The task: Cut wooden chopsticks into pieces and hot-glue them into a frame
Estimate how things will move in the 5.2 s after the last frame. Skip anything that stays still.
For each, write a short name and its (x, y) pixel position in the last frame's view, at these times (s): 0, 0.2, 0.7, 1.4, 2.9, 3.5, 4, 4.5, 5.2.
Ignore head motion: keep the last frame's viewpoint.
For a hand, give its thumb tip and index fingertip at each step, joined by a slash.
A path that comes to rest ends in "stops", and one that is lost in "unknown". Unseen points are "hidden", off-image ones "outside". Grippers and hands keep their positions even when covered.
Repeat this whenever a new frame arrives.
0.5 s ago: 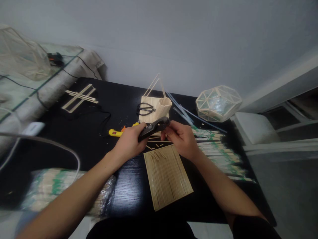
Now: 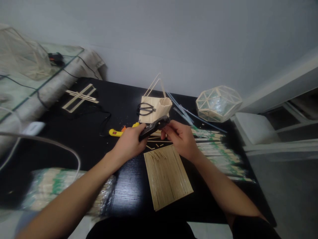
black cutting pliers: (154, 127) (154, 127) (149, 123) (146, 120) (96, 104) (85, 98) (92, 100) (101, 102) (145, 121)
long wooden chopstick: hidden hidden (161, 123) (163, 135) (134, 118) (124, 111) (127, 114) (136, 120) (149, 97)
left hand: (146, 135)/(145, 137) (146, 135)/(145, 138) (147, 130)/(144, 135) (150, 128)/(148, 134) (125, 106)/(119, 115) (116, 99)/(111, 110) (120, 105)/(118, 111) (125, 106)/(121, 118) (144, 127)/(146, 118)
right hand: (162, 125)/(163, 136) (162, 125)/(163, 136) (163, 124)/(159, 124) (176, 114)/(180, 115) (165, 129)/(160, 127) (172, 133)/(172, 131) (168, 133)/(166, 133) (164, 135)/(161, 132) (166, 123)/(163, 121)

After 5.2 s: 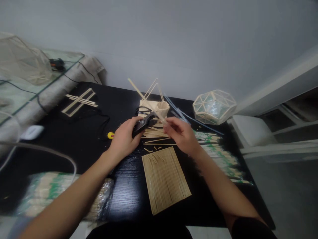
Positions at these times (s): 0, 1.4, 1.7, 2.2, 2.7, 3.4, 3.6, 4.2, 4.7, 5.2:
black cutting pliers: (143, 124) (149, 128) (137, 117) (111, 108) (106, 109) (111, 107) (110, 107) (117, 110) (120, 111) (129, 116)
long wooden chopstick: (147, 102) (139, 111) (146, 108) (137, 125) (132, 131) (132, 131) (131, 131) (135, 133) (137, 135) (153, 121)
short chopstick piece: hidden hidden hidden hidden hidden hidden hidden (152, 151) (145, 161) (154, 143)
left hand: (143, 130)/(144, 122) (148, 134)/(151, 123) (140, 124)/(138, 119) (135, 115)/(132, 120) (128, 111)/(123, 121) (131, 114)/(127, 123) (131, 113)/(127, 123) (134, 116)/(132, 127) (136, 118)/(133, 128) (145, 126)/(140, 122)
right hand: (163, 126)/(161, 124) (159, 128)/(156, 131) (165, 126)/(164, 126) (152, 141)/(155, 143) (168, 140)/(168, 138) (163, 155)/(161, 157) (164, 154)/(160, 156) (148, 151)/(150, 150) (142, 163)/(144, 154) (152, 141)/(154, 132)

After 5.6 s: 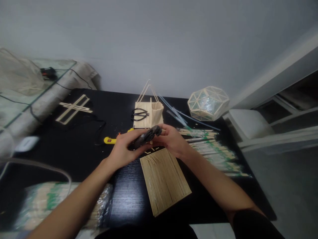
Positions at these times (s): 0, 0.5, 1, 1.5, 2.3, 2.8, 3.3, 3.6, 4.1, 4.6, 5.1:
black cutting pliers: (146, 137) (146, 138) (146, 138) (145, 138) (145, 138) (147, 140) (133, 131) (143, 125) (146, 130) (147, 130) (149, 131)
long wooden chopstick: (151, 117) (151, 116) (152, 116) (152, 113) (150, 111) (151, 111) (162, 99) (157, 99) (149, 106) (149, 106) (148, 108)
left hand: (151, 145)/(150, 134) (150, 145)/(152, 134) (150, 146)/(152, 135) (150, 146)/(151, 136) (149, 146)/(148, 133) (147, 146)/(148, 134) (141, 136)/(138, 129) (135, 135)/(138, 125) (138, 138)/(139, 131) (141, 138)/(139, 137) (139, 140)/(140, 139)
right hand: (151, 137)/(153, 130) (151, 139)/(153, 130) (149, 139)/(154, 131) (150, 139)/(155, 131) (147, 142)/(158, 132) (147, 141)/(160, 132) (155, 128)/(170, 124) (161, 125)/(170, 127) (163, 127)/(165, 132) (165, 126)/(164, 132) (166, 127)/(165, 133)

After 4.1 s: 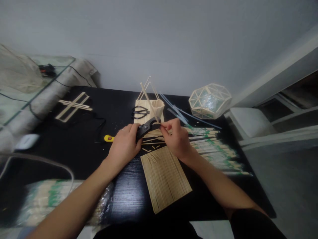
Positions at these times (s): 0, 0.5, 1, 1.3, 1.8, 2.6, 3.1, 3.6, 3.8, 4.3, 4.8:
black cutting pliers: (146, 128) (148, 128) (149, 129) (149, 130) (147, 129) (137, 122) (141, 125) (138, 121) (135, 118) (138, 121) (136, 121)
long wooden chopstick: (150, 104) (150, 104) (148, 105) (146, 107) (151, 101) (145, 109) (149, 138) (145, 135) (142, 132) stops
short chopstick piece: hidden hidden hidden hidden hidden (151, 141) (152, 146) (146, 145) (142, 144) (144, 147) (145, 143)
left hand: (138, 136)/(140, 129) (141, 136)/(140, 136) (139, 139)/(140, 137) (137, 139)/(140, 139) (140, 137)/(140, 134) (149, 134)/(147, 135) (152, 139)/(147, 144) (148, 137)/(142, 141) (147, 134)/(139, 140) (151, 140)/(145, 141) (149, 138)/(143, 140)
right hand: (163, 125)/(165, 130) (165, 124)/(165, 130) (167, 126)/(166, 131) (166, 126)/(165, 131) (164, 125)/(167, 127) (148, 139)/(164, 130) (150, 144)/(161, 133) (145, 149)/(156, 140) (143, 153)/(142, 144) (143, 151)/(143, 148) (145, 147)/(144, 147)

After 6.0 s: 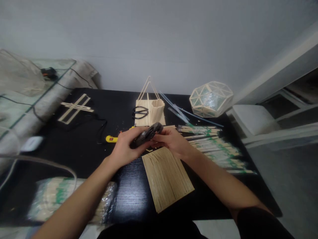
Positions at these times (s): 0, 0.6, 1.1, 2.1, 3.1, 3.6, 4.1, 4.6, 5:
black cutting pliers: (147, 135) (148, 138) (148, 137) (149, 138) (150, 141) (150, 143) (150, 143) (134, 128) (135, 121)
long wooden chopstick: (149, 114) (151, 112) (148, 110) (147, 110) (148, 110) (147, 110) (148, 109) (152, 105) (151, 105)
left hand: (152, 142)/(151, 132) (149, 144)/(152, 132) (150, 144)/(152, 133) (150, 145)/(153, 133) (148, 147)/(154, 133) (149, 147)/(154, 133) (150, 149)/(154, 134) (145, 137)/(143, 126) (141, 128)/(141, 128)
right hand: (150, 137)/(150, 137) (149, 140)/(151, 142) (148, 141)/(150, 142) (150, 139)/(160, 131) (150, 143)/(162, 132) (150, 143)/(160, 133) (151, 146)/(160, 133) (151, 138)/(166, 127) (151, 135)/(164, 128)

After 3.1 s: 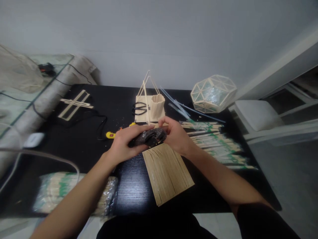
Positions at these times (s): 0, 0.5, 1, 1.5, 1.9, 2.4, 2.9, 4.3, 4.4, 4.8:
black cutting pliers: (150, 137) (150, 139) (149, 139) (133, 124) (135, 117) (144, 122) (147, 125) (139, 119) (142, 119) (147, 123)
long wooden chopstick: (147, 105) (147, 105) (148, 105) (152, 100) (150, 100) (147, 95) (144, 100) (123, 89) (131, 88) (144, 94)
short chopstick piece: hidden hidden hidden (153, 131) (152, 130) (160, 121) hidden (163, 139) hidden hidden
left hand: (148, 143)/(153, 128) (149, 143)/(154, 129) (150, 144)/(154, 130) (145, 133)/(143, 122) (141, 124)/(141, 124) (138, 129)/(138, 123) (140, 133)/(140, 130) (137, 124)/(134, 122) (142, 125)/(136, 126) (145, 128)/(141, 131)
right hand: (149, 139)/(162, 128) (150, 139)/(160, 128) (150, 142)/(160, 129) (151, 133)/(166, 123) (151, 131)/(164, 124) (162, 121)/(168, 121) (165, 122)/(167, 126) (167, 140)/(162, 140) (167, 144)/(161, 145) (167, 147)/(162, 148)

